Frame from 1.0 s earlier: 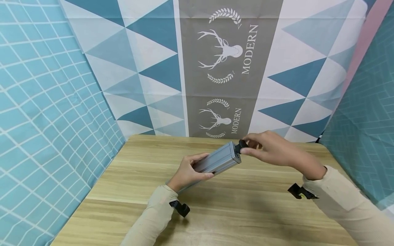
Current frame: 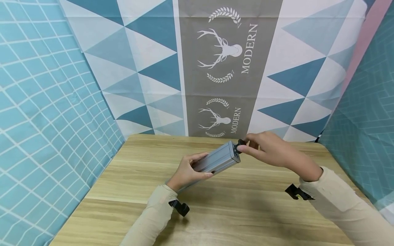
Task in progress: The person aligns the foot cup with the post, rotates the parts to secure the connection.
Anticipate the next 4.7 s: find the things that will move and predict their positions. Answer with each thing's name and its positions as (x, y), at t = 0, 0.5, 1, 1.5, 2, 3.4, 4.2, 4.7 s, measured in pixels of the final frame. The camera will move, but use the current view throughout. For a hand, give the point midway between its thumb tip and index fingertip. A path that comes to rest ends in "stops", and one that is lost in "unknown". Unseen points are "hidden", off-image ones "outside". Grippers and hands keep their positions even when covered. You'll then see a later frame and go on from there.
silver aluminum post: (206, 166) (206, 166) (206, 166) (206, 165) (205, 165) (208, 167) (211, 180) (212, 182)
black foot cup: (241, 146) (241, 147) (240, 146) (241, 147) (239, 145) (245, 151) (258, 184) (258, 185)
left hand: (208, 165) (208, 164) (208, 165) (208, 164) (206, 164) (211, 166) (226, 183) (227, 185)
right hand: (238, 151) (238, 150) (241, 152) (237, 149) (238, 150) (241, 151) (271, 171) (273, 177)

